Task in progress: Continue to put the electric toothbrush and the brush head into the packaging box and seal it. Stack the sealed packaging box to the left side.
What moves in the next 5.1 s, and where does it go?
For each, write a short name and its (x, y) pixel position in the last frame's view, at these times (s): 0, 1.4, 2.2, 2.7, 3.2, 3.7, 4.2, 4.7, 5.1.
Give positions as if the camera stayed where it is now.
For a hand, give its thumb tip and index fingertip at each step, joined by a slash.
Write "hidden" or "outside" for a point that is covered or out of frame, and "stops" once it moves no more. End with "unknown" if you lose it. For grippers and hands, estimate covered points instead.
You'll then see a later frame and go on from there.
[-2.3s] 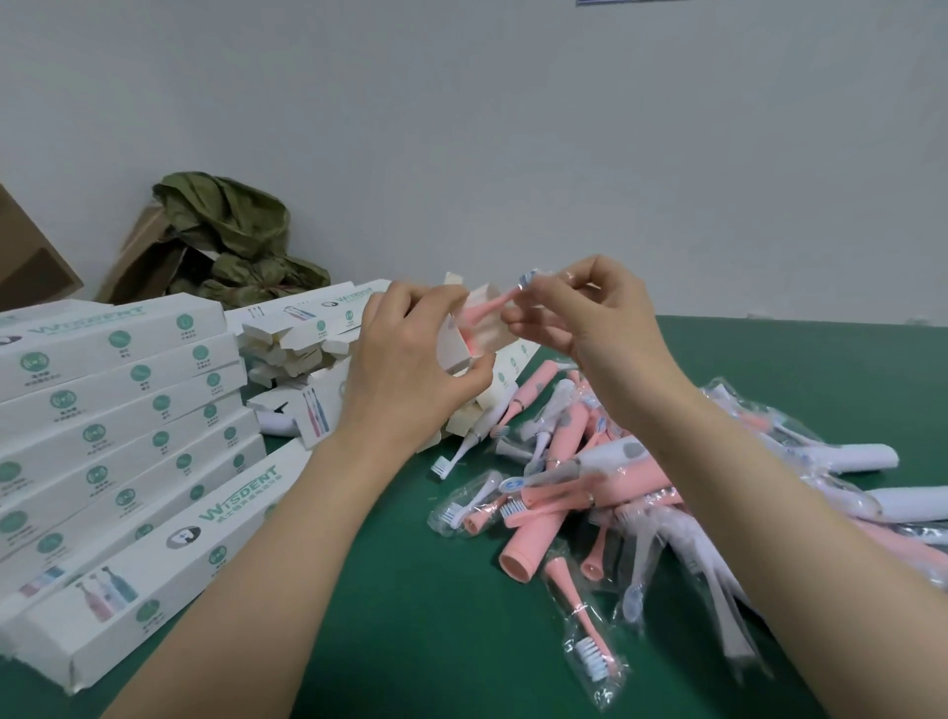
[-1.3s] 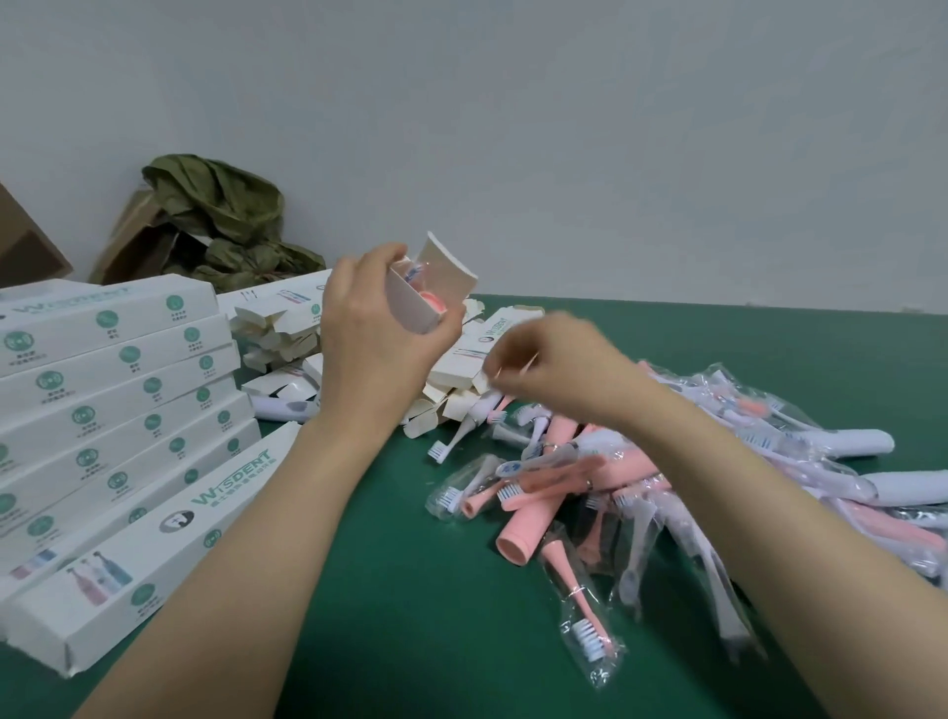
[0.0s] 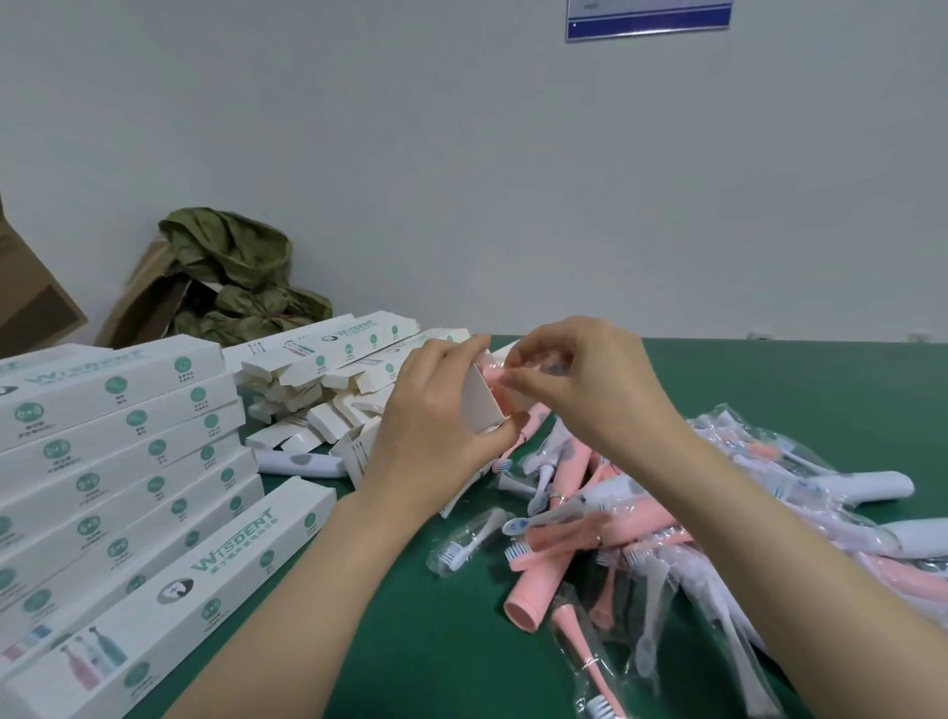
white Wisdent toothbrush box: (422, 420) (455, 384) (447, 397) (406, 359) (170, 564) (176, 559) stops
white Wisdent toothbrush box: hidden hidden hidden (498, 393) (498, 393) (488, 403) (505, 395) (533, 322) (531, 313)
left hand: (511, 419)/(479, 346) (521, 371)/(489, 331) (519, 405)/(477, 343) (479, 373)/(445, 314) (304, 526)/(255, 498) (507, 427)/(452, 398) (526, 405)/(527, 368) (579, 379)/(574, 250) (569, 337)/(539, 270)
right hand: (495, 370)/(504, 373) (524, 312)/(519, 362) (519, 346)/(501, 311) (558, 341)/(540, 318) (518, 466)/(542, 462) (528, 468)/(537, 484) (543, 427)/(520, 346) (520, 384)/(519, 348) (569, 258)/(533, 213)

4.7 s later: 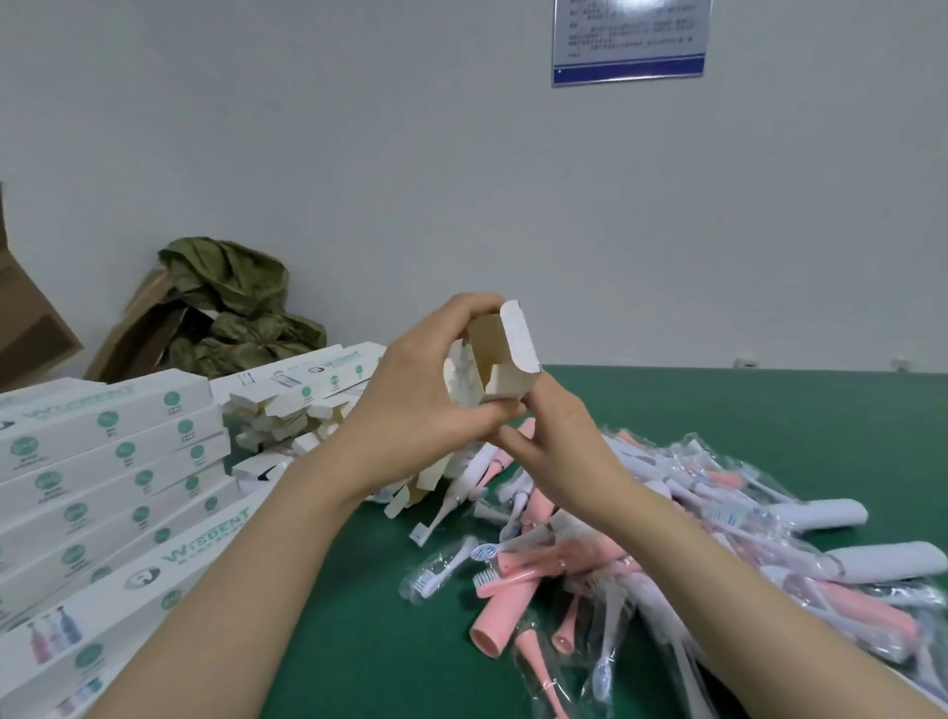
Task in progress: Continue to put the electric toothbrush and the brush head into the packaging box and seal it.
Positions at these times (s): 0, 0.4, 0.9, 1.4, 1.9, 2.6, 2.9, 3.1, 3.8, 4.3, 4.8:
white Wisdent toothbrush box: (489, 363) (484, 356) (458, 395) (426, 416) (384, 368) (450, 419) (406, 448) (412, 452) (396, 427) (390, 438) (415, 454)
white electric toothbrush: (604, 509) (604, 509) (604, 509) (604, 509) (604, 509) (604, 509) (604, 509) (604, 509) (604, 509) (561, 481) (570, 307)
left hand: (531, 415)/(524, 300) (526, 375)/(495, 315) (509, 399)/(469, 338) (456, 393)/(456, 334) (425, 333)/(360, 298) (442, 390)/(416, 342) (471, 399)/(484, 381) (465, 383)/(479, 392) (453, 400)/(439, 351) (455, 403)/(440, 357) (493, 424)/(479, 369)
right hand: (486, 417)/(482, 385) (518, 308)/(488, 267) (486, 376)/(457, 324) (461, 392)/(459, 337) (512, 376)/(506, 387) (522, 393)/(526, 394) (499, 372)/(484, 397) (486, 385)/(470, 400) (547, 413)/(542, 423) (567, 482)/(601, 494) (612, 317)/(607, 313)

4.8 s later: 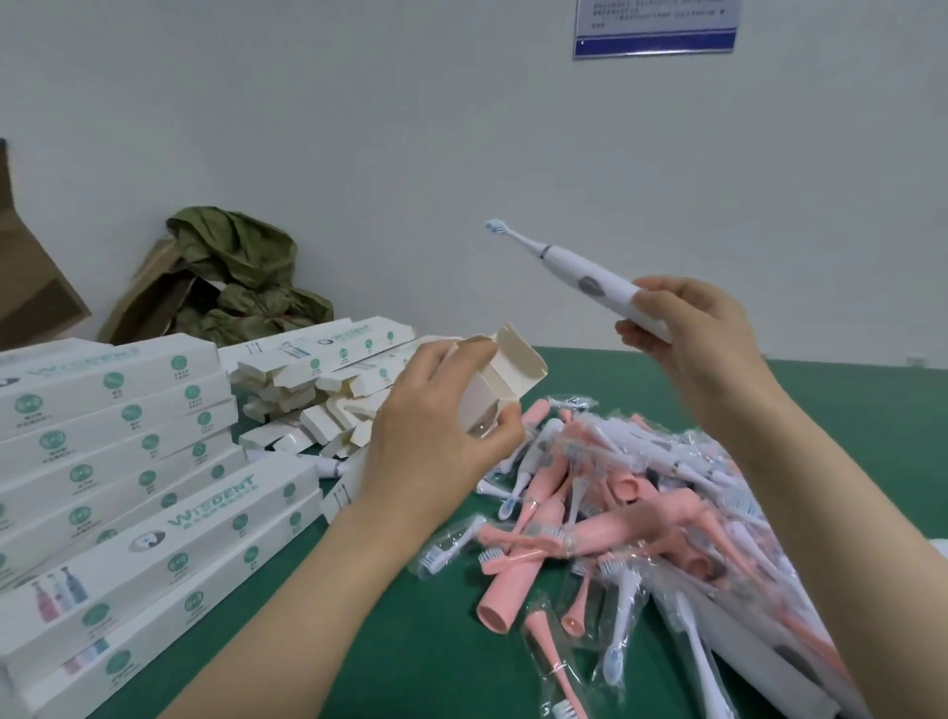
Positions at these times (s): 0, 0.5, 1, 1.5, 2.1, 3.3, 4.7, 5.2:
white Wisdent toothbrush box: (427, 427) (369, 467) (399, 449) (401, 437) (385, 468) (428, 434) (394, 373) (397, 387)
white electric toothbrush: (592, 282) (602, 309) (513, 377) hidden hidden hidden (418, 381) (422, 399)
wrapped white brush head: (449, 546) (449, 546) (449, 546) (449, 546) (449, 546) (449, 546) (449, 546) (442, 569)
left hand: (508, 400)/(494, 343) (475, 405)/(452, 348) (500, 399)/(474, 346) (480, 395)/(457, 345) (509, 429)/(492, 361) (526, 423)/(490, 331) (440, 363)/(378, 292) (452, 382)/(386, 300)
right hand: (635, 294)/(630, 290) (670, 258)/(692, 260) (520, 336)/(539, 312) (589, 447)/(595, 442) (510, 370)/(502, 385) (511, 360)/(524, 359) (559, 499)/(553, 518) (440, 575)/(422, 553)

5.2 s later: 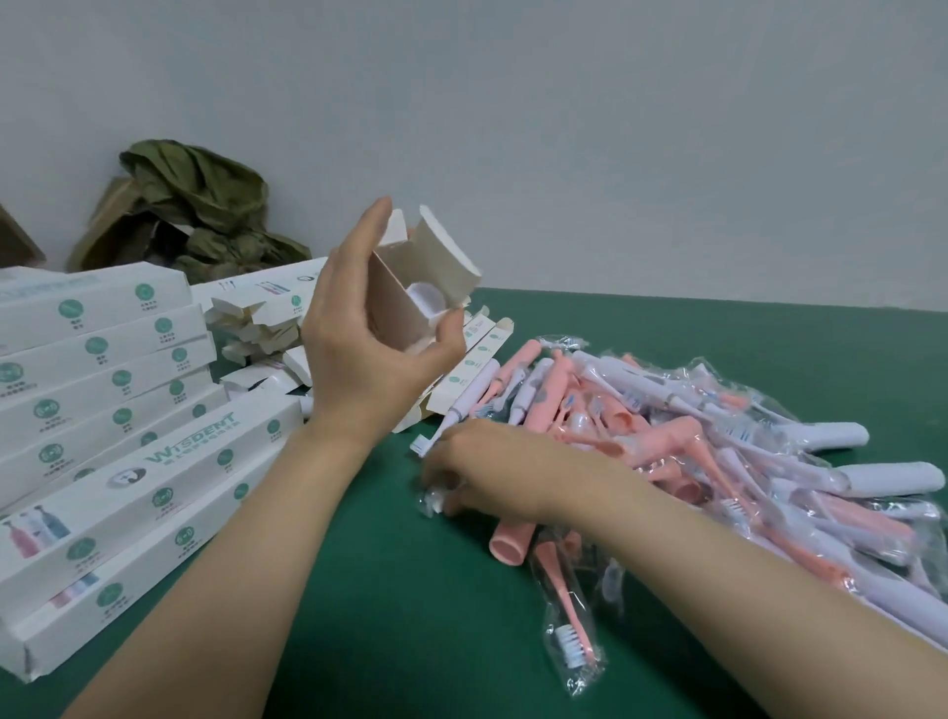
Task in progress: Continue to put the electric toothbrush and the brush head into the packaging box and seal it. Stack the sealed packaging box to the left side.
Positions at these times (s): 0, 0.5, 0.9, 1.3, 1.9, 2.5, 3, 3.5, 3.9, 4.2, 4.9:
white Wisdent toothbrush box: (393, 304) (420, 312) (440, 333) (436, 334) (438, 329) (454, 317) (442, 302) (463, 339) (458, 343) (459, 338) (156, 403)
white electric toothbrush: (425, 298) (450, 313) (465, 324) (479, 333) (486, 323) (495, 311) (466, 305) hidden hidden hidden hidden
wrapped white brush head: (441, 492) (516, 342) (477, 275) (504, 280) hidden hidden hidden hidden hidden hidden hidden
left hand: (452, 298)/(377, 206) (469, 312)/(418, 220) (500, 338)/(454, 266) (500, 332)/(450, 241) (508, 328)/(452, 231) (522, 319)/(459, 213) (503, 291)/(470, 253) (515, 366)/(476, 305) (519, 361)/(489, 301) (524, 350)/(492, 293) (279, 380)/(236, 359)
right hand: (439, 499)/(420, 480) (505, 332)/(516, 340) (499, 254)/(488, 245) (535, 259)/(515, 244) (482, 307)/(462, 302) (525, 273)/(541, 228) (488, 253)/(442, 260) (540, 296)/(519, 234) (560, 283)/(516, 258) (549, 278)/(538, 239) (529, 336)/(516, 340)

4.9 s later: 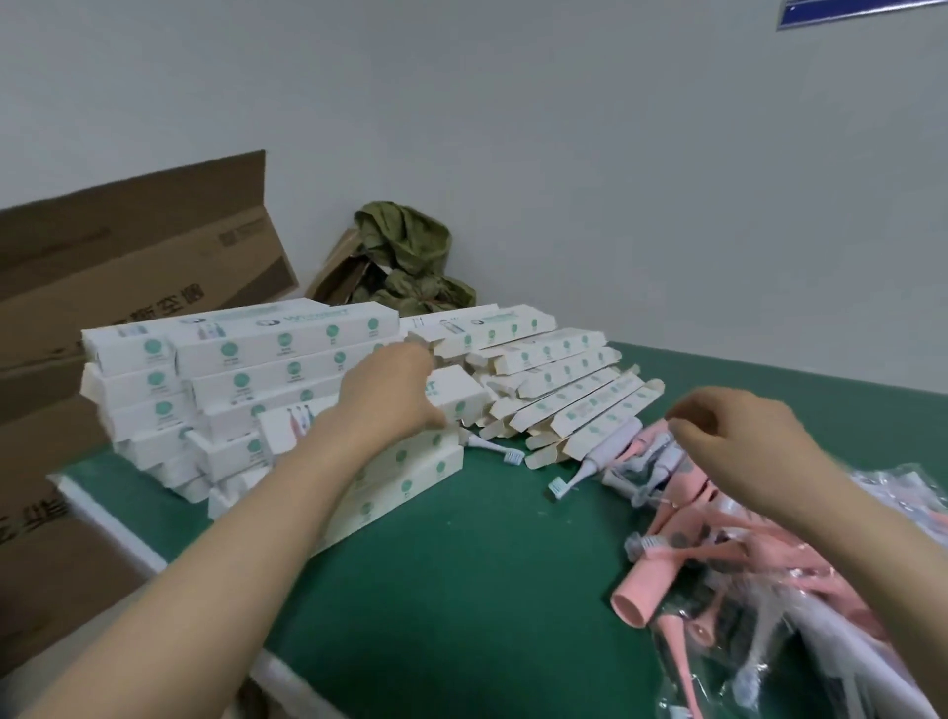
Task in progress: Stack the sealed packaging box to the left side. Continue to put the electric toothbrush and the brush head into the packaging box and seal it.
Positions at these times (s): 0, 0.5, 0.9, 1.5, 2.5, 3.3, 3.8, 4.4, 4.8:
white Wisdent toothbrush box: (600, 420) (600, 420) (612, 414) (752, 393) (655, 319) (645, 365) (637, 374) (621, 344) (603, 347)
left hand: (447, 413)/(422, 391) (502, 411)/(490, 381) (591, 432)/(572, 429) (660, 436)/(676, 374) (676, 352)/(666, 257) (696, 411)/(679, 322) (699, 409)/(656, 322) (667, 368)/(621, 287) (527, 303)/(512, 289)
right hand: (677, 414)/(663, 415) (676, 485)/(692, 507) (681, 475)/(691, 497) (722, 372)/(713, 372) (699, 322)/(688, 295) (683, 339)/(680, 266) (677, 351)/(666, 297) (701, 319)/(669, 300) (689, 391)/(661, 411)

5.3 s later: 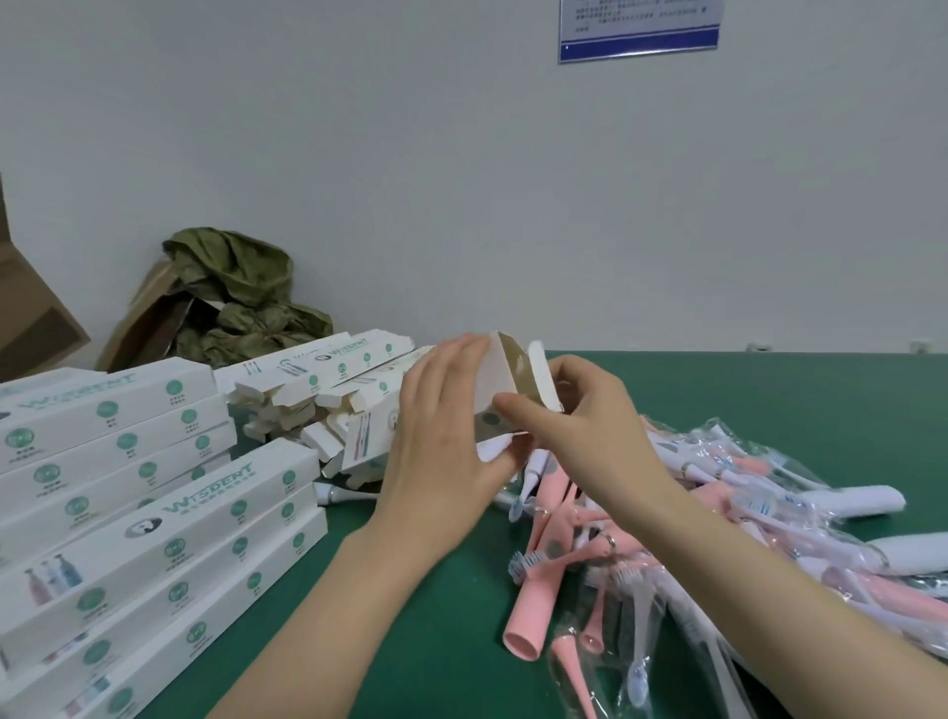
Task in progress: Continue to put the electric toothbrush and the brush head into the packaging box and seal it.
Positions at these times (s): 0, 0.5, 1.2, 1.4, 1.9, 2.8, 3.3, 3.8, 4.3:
white Wisdent toothbrush box: (444, 403) (461, 405) (467, 416) (469, 416) (416, 415) (393, 459) (408, 470) (418, 460) (423, 455)
pink electric toothbrush: (541, 590) (541, 590) (541, 590) (541, 590) (521, 576) (687, 258) (539, 350) (499, 405) (500, 405)
left hand: (530, 429)/(484, 336) (533, 416)/(515, 391) (520, 424)/(508, 359) (516, 427)/(506, 362) (461, 401)/(448, 346) (481, 410)/(476, 369) (508, 416)/(493, 357) (506, 423)/(495, 379) (500, 423)/(495, 380)
right hand: (496, 397)/(510, 392) (537, 363)/(530, 401) (529, 362)/(524, 402) (524, 368)/(503, 401) (509, 600)/(477, 601) (764, 220)/(800, 187) (593, 298)/(612, 275) (552, 371)/(542, 384) (571, 521)/(580, 525)

